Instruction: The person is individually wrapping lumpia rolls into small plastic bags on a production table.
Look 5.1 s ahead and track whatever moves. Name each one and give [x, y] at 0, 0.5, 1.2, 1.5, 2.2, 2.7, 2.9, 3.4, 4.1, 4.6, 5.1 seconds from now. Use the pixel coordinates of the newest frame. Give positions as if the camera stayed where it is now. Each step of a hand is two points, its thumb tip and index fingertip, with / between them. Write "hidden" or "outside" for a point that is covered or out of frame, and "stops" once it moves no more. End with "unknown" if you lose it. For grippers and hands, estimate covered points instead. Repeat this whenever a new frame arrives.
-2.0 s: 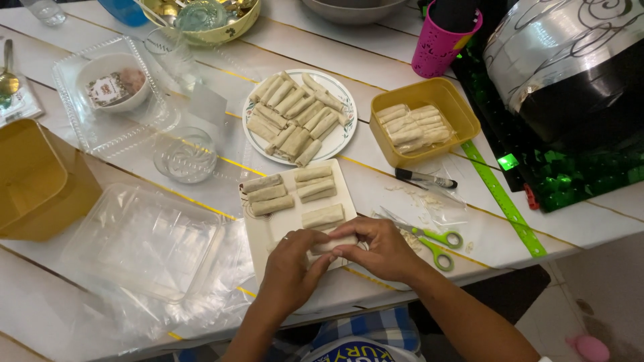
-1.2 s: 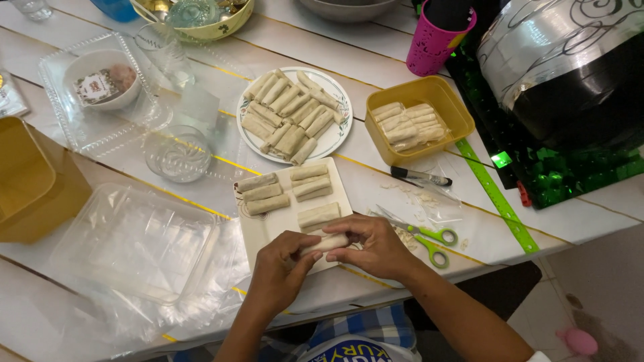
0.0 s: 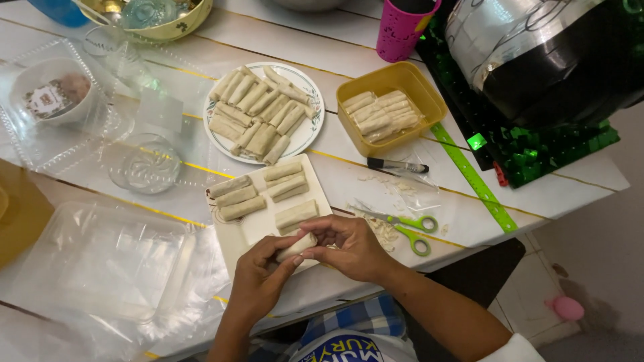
lumpia roll: [297, 246] [300, 247] [297, 250] [298, 253] [295, 252] [297, 249] [297, 249] [296, 254] [297, 257] [294, 260] [302, 250]
left hand: [300, 258]/[301, 237] [305, 258]/[306, 241] [302, 261]/[304, 242] [302, 261]/[300, 243] [299, 261]/[293, 246] [297, 260]/[290, 244] [296, 260]/[291, 245] [293, 266]/[288, 252] [293, 266]/[290, 254] [290, 270]/[287, 255] [247, 318]/[239, 306]
right hand: [306, 255]/[302, 229] [309, 251]/[307, 228] [302, 261]/[305, 215] [303, 258]/[299, 235] [303, 260]/[298, 241] [306, 252]/[302, 239] [305, 259]/[300, 237] [302, 264]/[294, 239] [302, 263]/[298, 249] [299, 268]/[293, 251] [309, 259]/[305, 243]

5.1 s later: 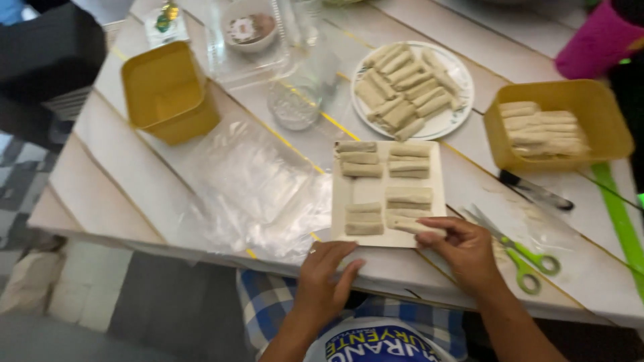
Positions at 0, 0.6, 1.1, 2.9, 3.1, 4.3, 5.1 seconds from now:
lumpia roll: [416, 227] [418, 231] [419, 234] [410, 217] stops
small clear plastic bag: hidden hidden [192, 232] hidden [169, 253] [374, 263] [371, 258]
left hand: [358, 259]/[355, 247] [214, 245]/[195, 238] [179, 252]/[170, 253] unknown
right hand: [420, 238]/[421, 222] [418, 245]/[420, 228] [417, 244]/[418, 229] [415, 224]/[414, 213] [415, 224]/[414, 212] [423, 287]/[417, 287] [433, 255]/[424, 262]

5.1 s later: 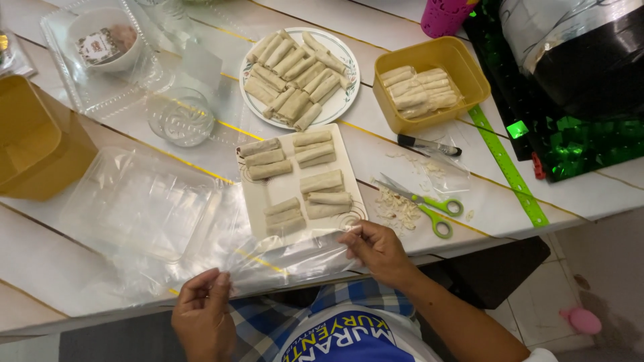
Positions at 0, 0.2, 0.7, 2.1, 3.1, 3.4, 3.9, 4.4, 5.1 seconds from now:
small clear plastic bag: [290, 257] [288, 264] [277, 286] [245, 323] [254, 331] [260, 335] [267, 339] [258, 337] [261, 324]
left hand: [224, 275]/[217, 272] [227, 278]/[221, 269] [216, 283]/[221, 286] [241, 324]/[232, 326] [247, 320]/[255, 303] [256, 331]/[252, 332] [265, 340]/[261, 340] [269, 320]/[257, 320] [258, 330]/[262, 280]
right hand: [345, 236]/[341, 244] [344, 242]/[351, 250] [330, 285]/[334, 281] [249, 325]/[258, 327] [263, 321]/[264, 323] [265, 325]/[263, 322] [279, 359]/[267, 343] [280, 338]/[269, 341] [288, 317]/[250, 328]

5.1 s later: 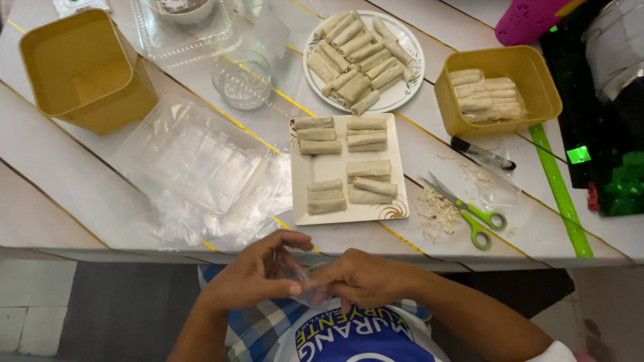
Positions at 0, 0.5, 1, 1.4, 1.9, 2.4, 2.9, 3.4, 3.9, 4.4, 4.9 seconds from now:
lumpia roll: [375, 186] [375, 186] [375, 186] [375, 186] [375, 186] [375, 186] [373, 185] [371, 185] [371, 188] [361, 234] [348, 253]
small clear plastic bag: [304, 287] [295, 295] [290, 307] [295, 301] [299, 296] [308, 294] [320, 288] stops
left hand: [301, 291]/[309, 245] [290, 310]/[293, 292] [278, 308]/[321, 263] [307, 312]/[324, 265] [311, 306]/[329, 266] [317, 297]/[330, 264] [322, 294]/[332, 263] [323, 297]/[333, 266] stops
right hand: [330, 286]/[294, 288] [327, 272]/[296, 258] [327, 289]/[292, 277] [332, 287]/[305, 265] [344, 279]/[320, 267] [353, 279]/[329, 260] [377, 196]/[378, 185] [372, 194]/[375, 180] [375, 194]/[374, 184] [363, 242]/[351, 229] [350, 265]/[342, 250]

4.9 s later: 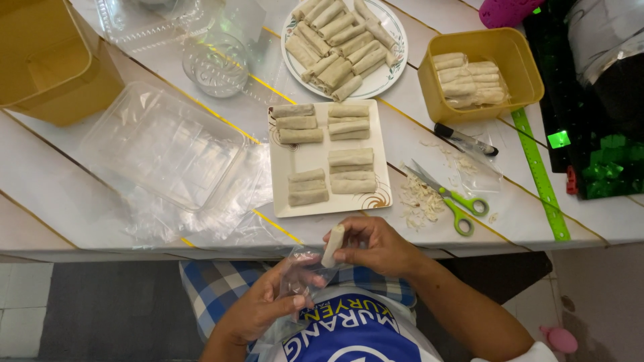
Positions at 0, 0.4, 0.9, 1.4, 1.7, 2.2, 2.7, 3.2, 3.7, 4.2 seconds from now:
lumpia roll: [333, 245] [327, 259] [329, 256] [322, 260] [318, 266] [313, 267] [299, 257] [298, 267] [309, 273] [305, 256]
small clear plastic bag: [304, 285] [304, 284] [304, 284] [302, 284] [300, 286] [293, 293] [286, 288] [286, 293] [300, 290] [304, 253]
left hand: [305, 296]/[317, 259] [307, 297]/[318, 258] [305, 297]/[316, 257] [303, 295]/[312, 258] [303, 294]/[313, 256] [293, 284]/[314, 255] [267, 265]/[303, 240] [265, 271]/[308, 240] [270, 281]/[314, 246] [286, 259]/[311, 232]
right hand: [334, 258]/[326, 243] [330, 273]/[320, 258] [330, 264]/[325, 257] [324, 267]/[310, 252] [321, 273]/[308, 263] [314, 265]/[306, 261] [322, 272]/[311, 258] [320, 266]/[315, 268] [332, 262]/[329, 269] [339, 231]/[334, 229]

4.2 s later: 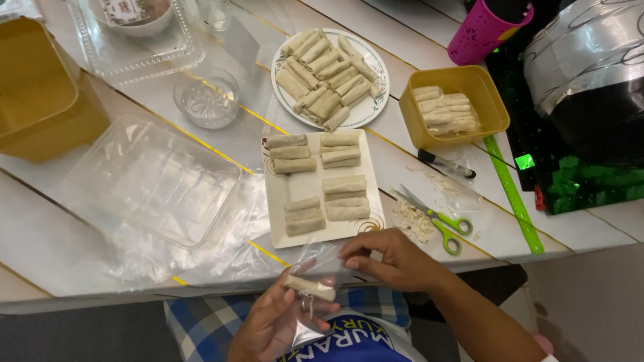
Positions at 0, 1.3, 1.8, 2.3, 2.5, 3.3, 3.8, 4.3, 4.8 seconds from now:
lumpia roll: [310, 288] [308, 280] [316, 287] [316, 287] [317, 287] [314, 291] [319, 294] stops
small clear plastic bag: [312, 286] [310, 281] [316, 288] [315, 289] [314, 291] [310, 298] [315, 298] stops
lumpia roll: [347, 213] [351, 220] [356, 239] [348, 246] [338, 252] [315, 257] [324, 253] [321, 265] [325, 254]
left hand: [293, 292]/[314, 262] [293, 284]/[312, 256] [299, 289]/[319, 261] [298, 290]/[318, 261] [300, 288]/[318, 261] [298, 283]/[321, 263] [309, 282]/[325, 261] [309, 279]/[331, 261] [315, 278]/[328, 262]
right hand: [348, 262]/[341, 259] [353, 226]/[346, 217] [360, 249]/[349, 238] [353, 257]/[342, 243] [343, 262]/[336, 249] [339, 255]/[331, 246] [344, 248]/[342, 238] [346, 268]/[336, 251] [347, 250]/[343, 242]

